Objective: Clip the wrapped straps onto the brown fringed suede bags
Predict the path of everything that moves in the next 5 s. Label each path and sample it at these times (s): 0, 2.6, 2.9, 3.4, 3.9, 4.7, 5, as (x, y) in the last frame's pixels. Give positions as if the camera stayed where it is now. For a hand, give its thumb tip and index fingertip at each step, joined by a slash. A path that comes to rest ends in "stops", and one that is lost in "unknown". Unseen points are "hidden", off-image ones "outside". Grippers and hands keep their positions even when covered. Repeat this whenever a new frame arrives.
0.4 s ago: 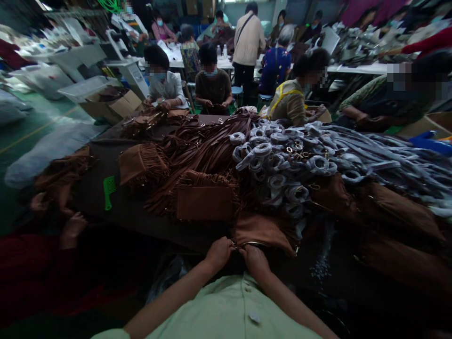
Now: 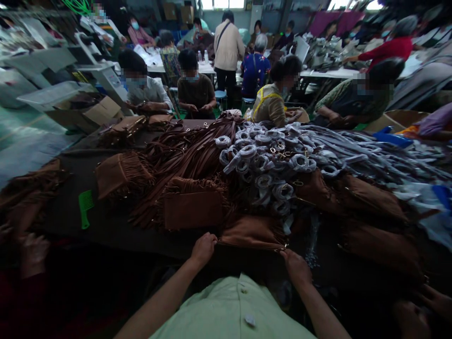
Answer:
brown fringed suede bag: (253, 234) hidden hidden hidden (373, 192) stops
brown fringed suede bag: (194, 207) (200, 213) (200, 216) (205, 219) (211, 213) (235, 223) (247, 234)
right hand: (282, 252)/(283, 256) (210, 234)/(207, 222) (214, 235)/(214, 231) (216, 223)/(211, 226) (225, 227)/(225, 217) (262, 234)/(263, 241) (273, 240)/(277, 248)

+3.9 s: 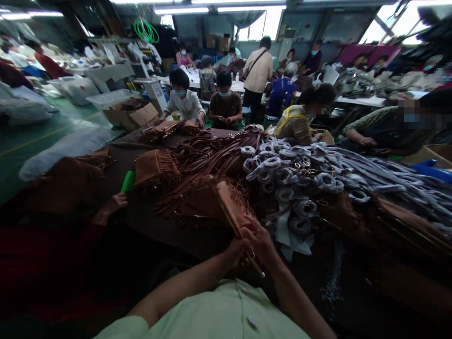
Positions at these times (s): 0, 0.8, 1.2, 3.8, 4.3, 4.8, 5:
brown fringed suede bag: (234, 213) (255, 229) (265, 243) (257, 241) (256, 243) (258, 243) (253, 249)
left hand: (255, 235)/(257, 239) (248, 235)/(244, 249) (237, 238)/(233, 249) (276, 258)/(275, 255) unknown
right hand: (251, 226)/(250, 217) (282, 244)/(282, 252) (292, 255)/(296, 265) (286, 255)/(280, 249) (286, 255)/(281, 249) (286, 258)/(277, 251) (279, 260)/(275, 257)

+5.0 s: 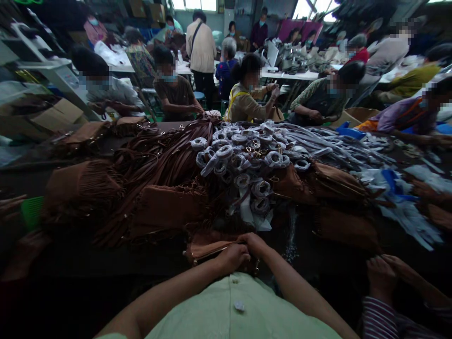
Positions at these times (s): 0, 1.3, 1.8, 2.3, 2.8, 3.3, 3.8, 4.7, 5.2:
brown fringed suede bag: (214, 250) (227, 249) (226, 252) (220, 252) (221, 251) (224, 249) (222, 245) (226, 249) (228, 249)
coiled white-wrapped strap: hidden hidden hidden hidden hidden (204, 172) (204, 172) (218, 216) (214, 217)
thin clear plastic tie: hidden (292, 224) (286, 224) (242, 250) (241, 252) (241, 242) hidden hidden hidden
left hand: (247, 259)/(247, 261) (244, 250)/(243, 250) (245, 252)/(243, 252) (243, 252)/(244, 252) (242, 253)/(242, 251) (242, 241)/(240, 243) (232, 218)/(232, 221) (224, 238)/(224, 229) (238, 232)/(239, 230)
right hand: (242, 249)/(238, 247) (292, 232)/(289, 232) (287, 227)/(286, 224) (246, 254)/(245, 257) (242, 253)/(244, 256) (247, 241)/(243, 242) (237, 238)/(236, 242) (239, 239)/(237, 243) (241, 238)/(239, 242)

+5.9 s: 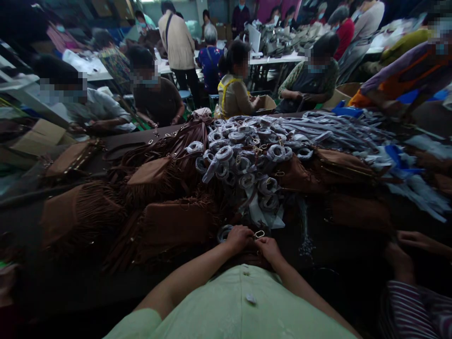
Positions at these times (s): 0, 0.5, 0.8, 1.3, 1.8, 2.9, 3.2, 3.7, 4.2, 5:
brown fringed suede bag: (244, 257) (244, 257) (248, 256) (250, 257) (250, 257) (250, 257) (250, 257) (250, 257) (237, 261) (234, 267)
coiled white-wrapped strap: (226, 234) (224, 236) (223, 237) (222, 238) (219, 240) (218, 240) (217, 240) (217, 241) (220, 242) (223, 253)
left hand: (252, 240)/(254, 237) (253, 239)/(254, 240) (252, 234)/(253, 234) (255, 235)/(256, 234) (255, 236)/(257, 235) (257, 239)/(253, 233) (257, 239)/(252, 233) (257, 243)/(251, 238) (230, 249)/(230, 243) (239, 242)/(242, 229)
right hand: (255, 241)/(254, 245) (254, 243)/(254, 247) (258, 240)/(258, 237) (269, 223)/(267, 222) (272, 222)/(270, 221) (257, 237)/(255, 239) (256, 238)/(255, 239) (255, 243)/(254, 247) (255, 241)/(254, 243) (250, 243)/(244, 229)

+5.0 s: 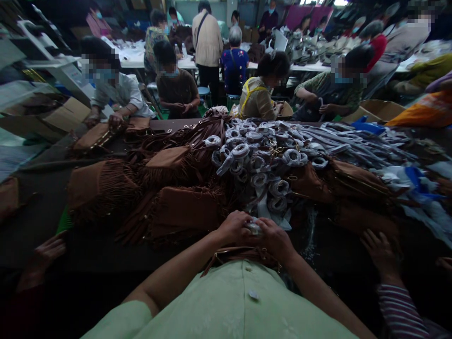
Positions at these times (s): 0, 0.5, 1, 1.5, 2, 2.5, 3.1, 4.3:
brown fringed suede bag: (242, 255) (240, 254) (245, 248) (242, 249) (242, 251) (244, 251) (244, 253) (247, 242)
coiled white-wrapped strap: (254, 227) (252, 227) (241, 251) hidden hidden hidden hidden hidden
left hand: (249, 234)/(253, 222) (241, 245)/(242, 242) (241, 240)/(244, 238) (222, 249)/(214, 252) (227, 264)/(222, 269) (226, 246)/(227, 266) (235, 243)/(238, 254) (223, 245)/(220, 252)
right hand: (259, 237)/(254, 223) (254, 238)/(254, 226) (250, 256)/(245, 247) (250, 254)/(245, 250) unknown

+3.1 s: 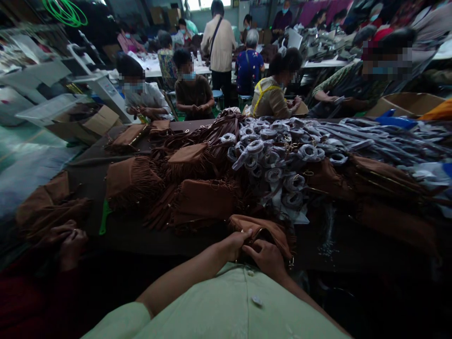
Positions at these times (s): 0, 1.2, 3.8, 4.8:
brown fringed suede bag: (204, 201) (204, 201) (241, 221) (247, 227)
left hand: (252, 229)/(256, 239) (241, 229)/(238, 236) (235, 221)/(237, 229) (253, 242)/(247, 249)
right hand: (247, 246)/(252, 251) (301, 253)/(302, 261) (261, 227)/(256, 231) (271, 232)/(274, 238)

